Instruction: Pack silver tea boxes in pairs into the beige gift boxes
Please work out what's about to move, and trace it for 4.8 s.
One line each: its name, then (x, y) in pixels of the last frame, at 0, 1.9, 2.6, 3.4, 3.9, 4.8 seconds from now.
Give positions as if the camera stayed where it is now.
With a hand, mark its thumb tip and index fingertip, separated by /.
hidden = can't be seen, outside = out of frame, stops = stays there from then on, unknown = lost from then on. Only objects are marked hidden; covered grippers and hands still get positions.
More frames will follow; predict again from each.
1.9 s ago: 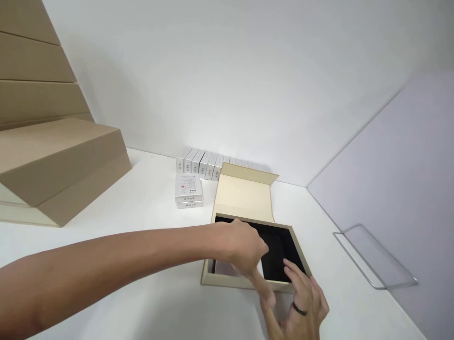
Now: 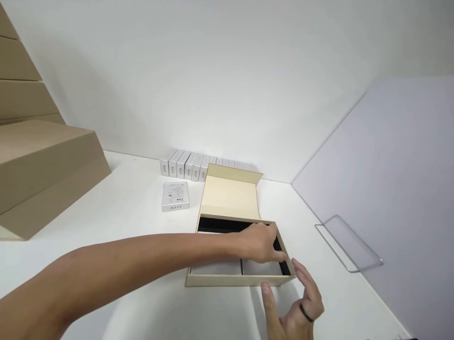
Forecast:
silver tea box: (219, 266) (219, 266) (219, 266) (224, 263) (225, 263) (99, 312)
silver tea box: (175, 195) (236, 237) (265, 258) (257, 261) (258, 260) (205, 299)
beige gift box with black lining: (240, 249) (240, 249) (240, 249) (236, 252) (236, 251) (174, 291)
left hand: (286, 267)/(276, 245) (243, 258)/(243, 214) (263, 264)/(252, 243) (209, 301)/(237, 251) (213, 303)/(236, 255) (129, 319)/(168, 255)
right hand: (267, 283)/(299, 271) outside/(275, 304) unknown

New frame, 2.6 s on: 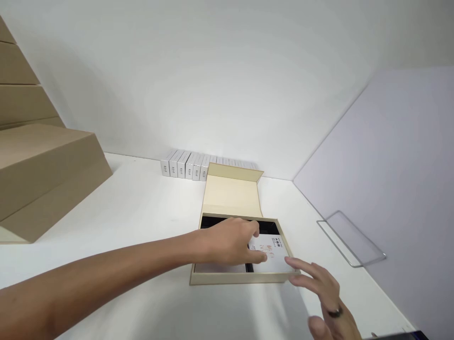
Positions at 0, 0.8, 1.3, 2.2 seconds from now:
silver tea box: (220, 267) (227, 260) (228, 260) (106, 310)
silver tea box: (268, 254) (260, 258) (261, 257) (214, 295)
beige gift box with black lining: (241, 247) (239, 249) (239, 248) (181, 289)
left hand: (267, 260)/(255, 240) (214, 298)/(240, 248) (218, 300)/(240, 252) (135, 317)/(171, 254)

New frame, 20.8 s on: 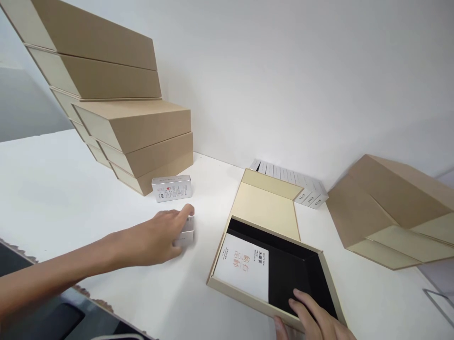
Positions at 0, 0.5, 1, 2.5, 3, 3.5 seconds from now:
silver tea box: (183, 231) (309, 270) (298, 293) (304, 298) stops
silver tea box: (172, 189) (172, 189) (172, 189) (183, 202) (210, 220) (293, 281)
left hand: (174, 245)/(186, 226) (331, 324)/(315, 261) (334, 312)/(308, 273) (195, 189)/(191, 184) (203, 232)/(210, 215) (282, 319)/(289, 272)

